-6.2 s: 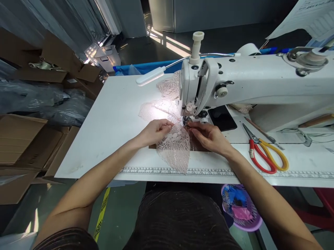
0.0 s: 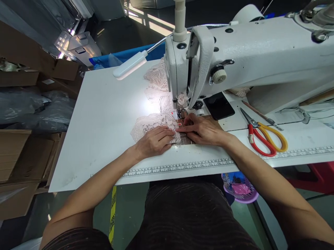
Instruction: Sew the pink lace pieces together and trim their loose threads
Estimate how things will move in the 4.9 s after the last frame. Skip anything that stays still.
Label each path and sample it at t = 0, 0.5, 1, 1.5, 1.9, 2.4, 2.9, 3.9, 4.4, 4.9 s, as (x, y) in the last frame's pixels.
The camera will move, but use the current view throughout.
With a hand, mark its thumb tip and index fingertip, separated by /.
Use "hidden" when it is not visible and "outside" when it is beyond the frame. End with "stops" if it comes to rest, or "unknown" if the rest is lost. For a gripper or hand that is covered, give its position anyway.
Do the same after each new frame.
pink lace piece: (158, 124) (164, 131) (165, 132) (166, 131) (166, 135) (167, 136) (167, 136) (167, 136) (163, 119) (161, 121)
left hand: (173, 146)/(175, 141) (174, 142)/(172, 124) (174, 142)/(173, 123) (173, 136)/(173, 122) (175, 130)/(177, 120) (175, 131)/(177, 120) (175, 131)/(178, 120) (177, 132)/(178, 124) (173, 144)/(173, 137) (165, 127)/(166, 127)
right hand: (187, 132)/(175, 132) (186, 132)/(175, 133) (185, 133)/(175, 133) (185, 133)/(175, 134) (184, 131)/(176, 131) (185, 131)/(177, 132) (186, 131)/(177, 132) (186, 131)/(177, 132) (190, 125)/(181, 125) (185, 141)/(174, 139)

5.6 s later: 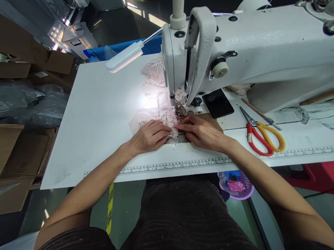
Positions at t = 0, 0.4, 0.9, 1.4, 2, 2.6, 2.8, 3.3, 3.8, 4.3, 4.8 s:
pink lace piece: (156, 118) (163, 130) (163, 131) (164, 133) (164, 132) (162, 134) (161, 134) (162, 133) (164, 133) (164, 129) (160, 123)
left hand: (168, 137)/(171, 137) (169, 130)/(171, 123) (174, 132)/(174, 120) (174, 129)/(176, 118) (174, 128)/(177, 119) (175, 129)/(176, 119) (174, 129)/(176, 125) (174, 126)/(176, 120) (173, 118)/(173, 113) (167, 133)/(171, 126) (167, 120)/(167, 119)
right hand: (187, 132)/(174, 128) (186, 132)/(174, 128) (186, 131)/(174, 130) (184, 130)/(174, 127) (184, 130)/(174, 127) (184, 131)/(174, 127) (184, 130)/(175, 127) (184, 127)/(175, 122) (185, 127)/(176, 120) (190, 128)/(179, 122) (183, 134)/(173, 128)

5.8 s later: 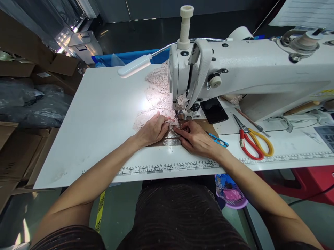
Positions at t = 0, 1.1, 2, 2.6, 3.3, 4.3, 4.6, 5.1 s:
pink lace piece: (161, 122) (157, 119) (157, 118) (156, 120) (155, 120) (153, 123) (155, 121) (156, 118)
blue thread snips: (218, 140) (218, 140) (217, 137) (217, 135) (188, 122) (180, 123) (201, 135) (213, 126)
left hand: (168, 125)/(171, 123) (170, 130)/(172, 130) (173, 133)/(175, 132) (174, 135)/(176, 135) (174, 128)/(170, 115) (172, 127)/(167, 111) (172, 142)/(173, 129) (170, 133)/(170, 136)
right hand: (181, 138)/(173, 130) (179, 135)/(175, 131) (188, 136)/(177, 133) (205, 135)/(199, 128) (183, 124)/(185, 130) (171, 122)/(176, 125) (192, 137)/(190, 135) (186, 127)/(180, 122)

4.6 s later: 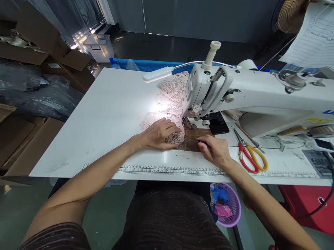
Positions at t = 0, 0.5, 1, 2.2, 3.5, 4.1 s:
blue thread snips: (205, 143) (216, 137) stops
left hand: (178, 146)/(180, 133) (177, 137)/(176, 139) (177, 139)/(179, 139) (178, 145)/(181, 141) (180, 143)/(181, 135) (179, 134)/(180, 134)
right hand: (198, 143)/(195, 141) (192, 133)/(186, 128) (188, 135)/(181, 130) (188, 137)/(181, 133) (186, 134)/(181, 129) (194, 129)/(189, 128)

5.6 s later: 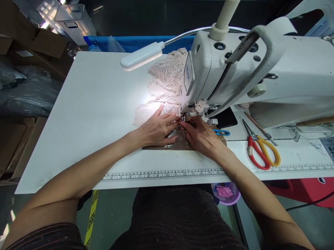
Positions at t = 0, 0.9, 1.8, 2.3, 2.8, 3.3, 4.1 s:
pink lace piece: (158, 117) (157, 118) (153, 137) (153, 135) (151, 137) (152, 173) (140, 150)
blue thread snips: (221, 132) hidden (210, 139) (188, 127) (178, 125) (209, 142) (202, 145)
left hand: (177, 137)/(180, 126) (174, 132)/(181, 118) (162, 126)/(165, 119) (165, 115)/(173, 108) (161, 111)/(166, 107) (147, 190)/(144, 194) (124, 171)/(129, 152)
right hand: (188, 131)/(182, 126) (196, 124)/(195, 121) (209, 140)/(206, 141) (190, 132)/(187, 124) (184, 130)/(180, 123) (205, 145)/(204, 141) (204, 148)/(198, 143)

